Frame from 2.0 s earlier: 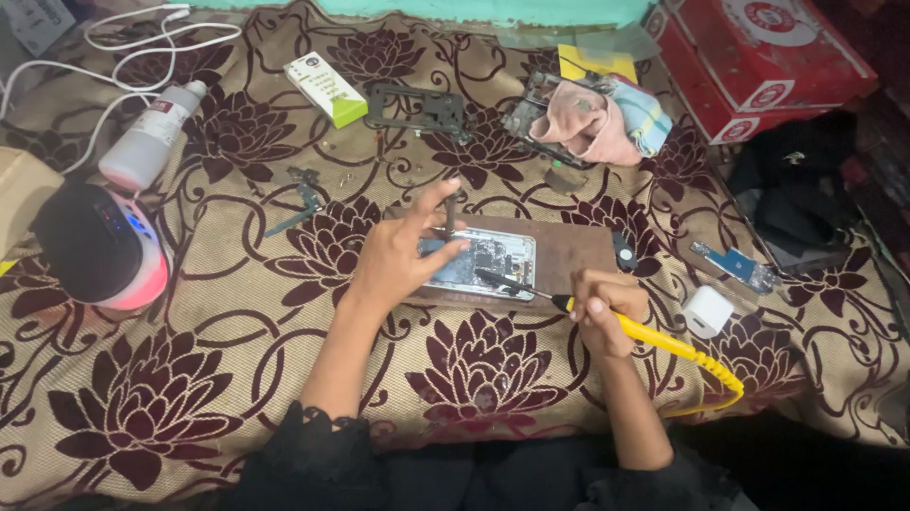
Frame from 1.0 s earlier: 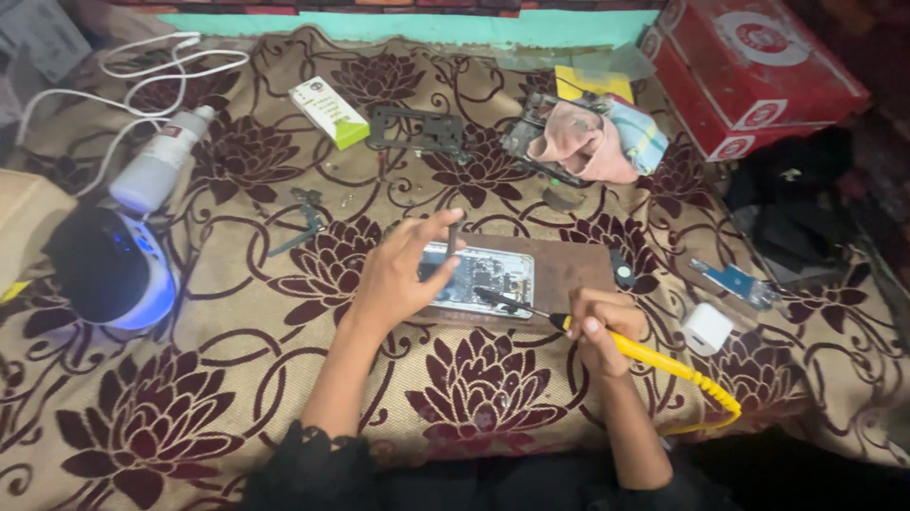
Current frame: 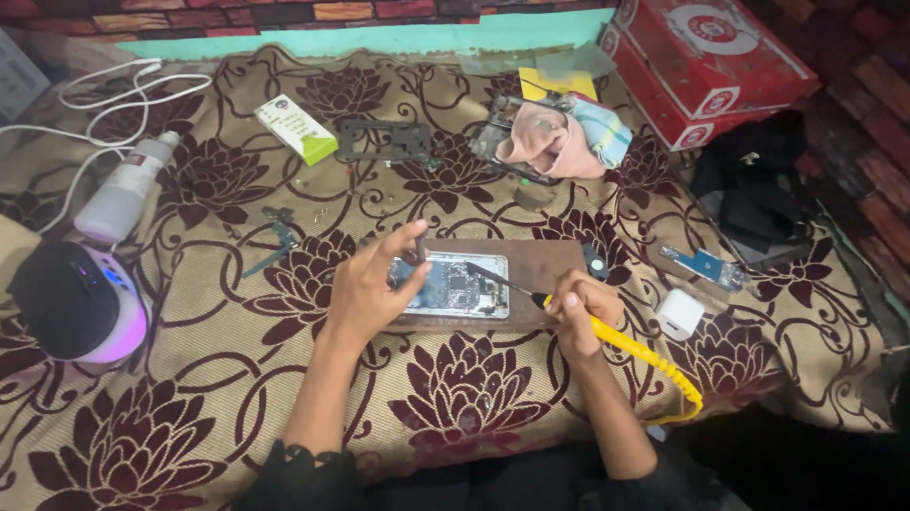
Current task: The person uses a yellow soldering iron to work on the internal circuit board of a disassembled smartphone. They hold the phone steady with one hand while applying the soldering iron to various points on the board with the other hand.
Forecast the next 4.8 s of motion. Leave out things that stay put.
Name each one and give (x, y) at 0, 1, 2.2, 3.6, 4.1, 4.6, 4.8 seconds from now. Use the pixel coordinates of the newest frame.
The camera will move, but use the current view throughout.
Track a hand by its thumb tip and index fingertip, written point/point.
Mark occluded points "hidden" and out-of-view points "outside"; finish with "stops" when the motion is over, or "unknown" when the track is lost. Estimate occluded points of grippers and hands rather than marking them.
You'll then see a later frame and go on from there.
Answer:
left hand: (430, 267)/(419, 222) (425, 262)/(417, 225) (423, 262)/(413, 222) (424, 258)/(406, 213) (424, 257)/(406, 210) (425, 270)/(405, 224) (422, 277)/(398, 235)
right hand: (570, 298)/(565, 317) (565, 298)/(561, 319) (554, 303)/(558, 324) (553, 306)/(562, 327) (554, 303)/(561, 324) (565, 296)/(568, 316) (567, 289)/(570, 311)

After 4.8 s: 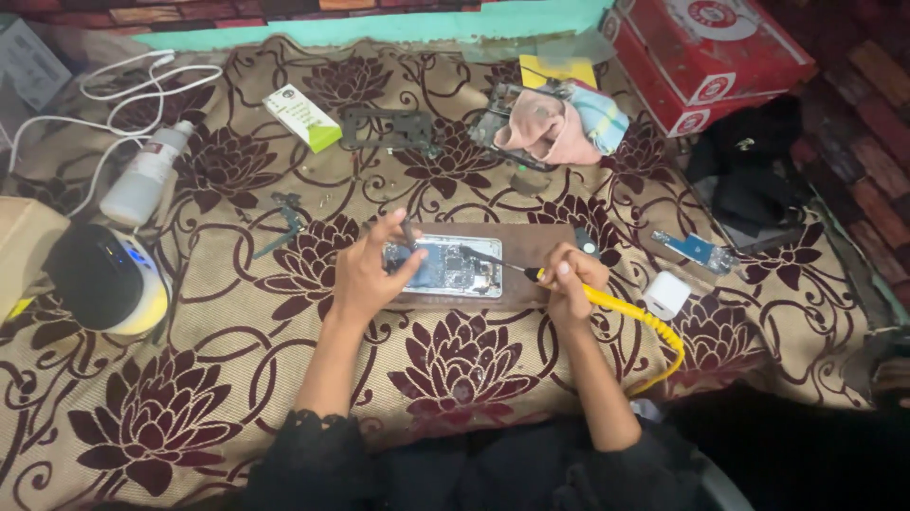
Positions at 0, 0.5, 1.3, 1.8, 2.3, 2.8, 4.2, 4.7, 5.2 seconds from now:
left hand: (424, 251)/(400, 210) (420, 256)/(395, 236) (415, 252)/(390, 231) (414, 250)/(390, 228) (416, 251)/(392, 229) (415, 250)/(395, 226) (415, 249)/(399, 228) (414, 248)/(403, 223) (412, 247)/(400, 220)
right hand: (563, 267)/(564, 289) (551, 271)/(560, 266) (563, 268)/(561, 263) (577, 277)/(567, 273) stops

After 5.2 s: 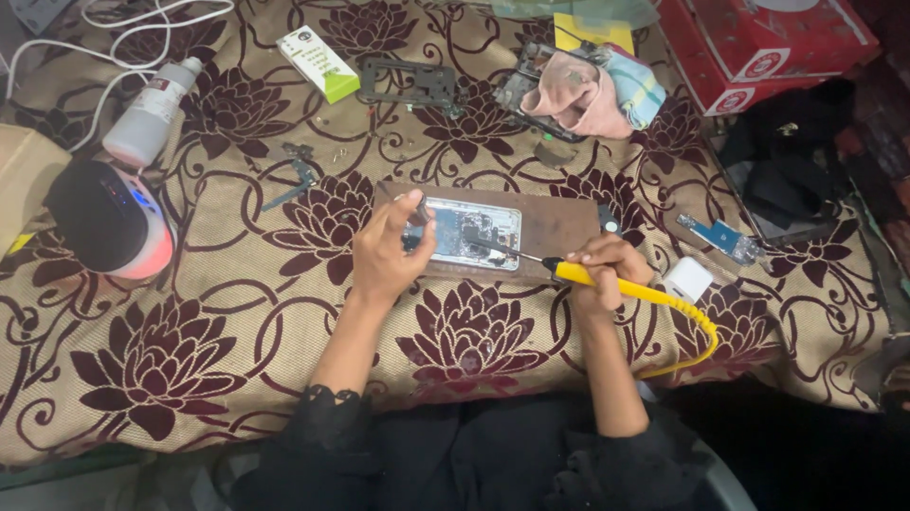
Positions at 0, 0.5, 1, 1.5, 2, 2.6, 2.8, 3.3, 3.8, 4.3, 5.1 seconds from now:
right hand: (602, 267)/(591, 261) (593, 267)/(583, 263) (594, 269)/(586, 266) (593, 272)/(588, 269) (601, 265)/(595, 262) (607, 268)/(600, 264) (606, 268)/(598, 265) (597, 281)/(590, 277) (595, 281)/(589, 280) (604, 279)/(595, 274) (596, 280)/(587, 276)

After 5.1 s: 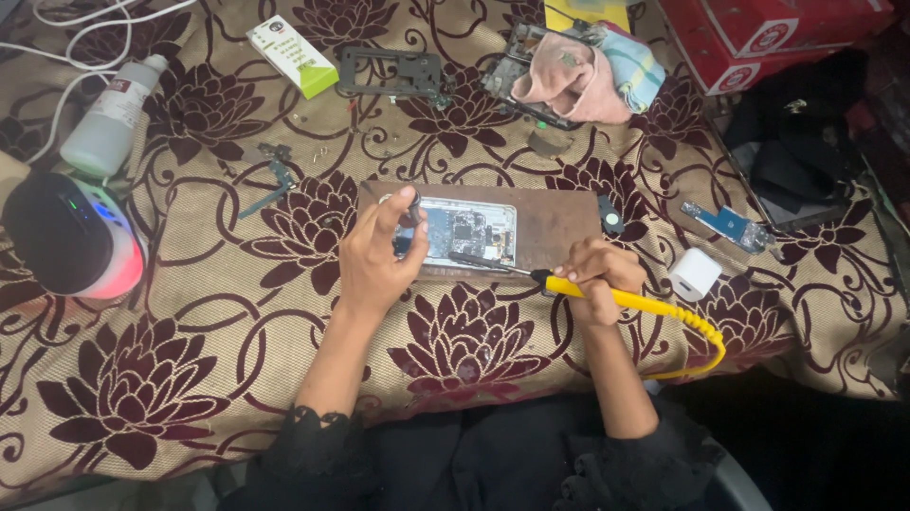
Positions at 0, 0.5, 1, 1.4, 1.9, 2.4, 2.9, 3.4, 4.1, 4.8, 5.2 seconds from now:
small dark metal screwdriver: (411, 212) (399, 192) (408, 181) (438, 189) (415, 192) (400, 187) stops
left hand: (420, 225)/(410, 187) (411, 204)/(387, 163) (403, 180)/(412, 166) (432, 188)/(458, 184) (398, 182)/(429, 210) (384, 178)/(420, 208) (384, 178)/(421, 207) (387, 184)/(425, 206) (385, 184)/(429, 193) stops

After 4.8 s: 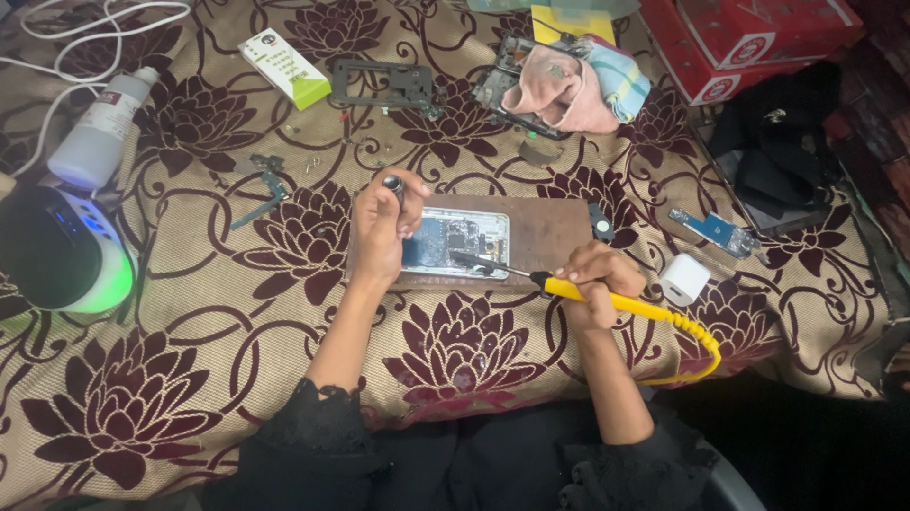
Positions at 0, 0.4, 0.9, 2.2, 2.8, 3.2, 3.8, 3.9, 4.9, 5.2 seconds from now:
left hand: (381, 194)/(424, 197) (382, 194)/(425, 198) (381, 192)/(426, 199) (399, 188)/(435, 170) (393, 191)/(434, 183) (398, 187)/(434, 187) (397, 178)/(423, 192) (397, 180)/(423, 194) stops

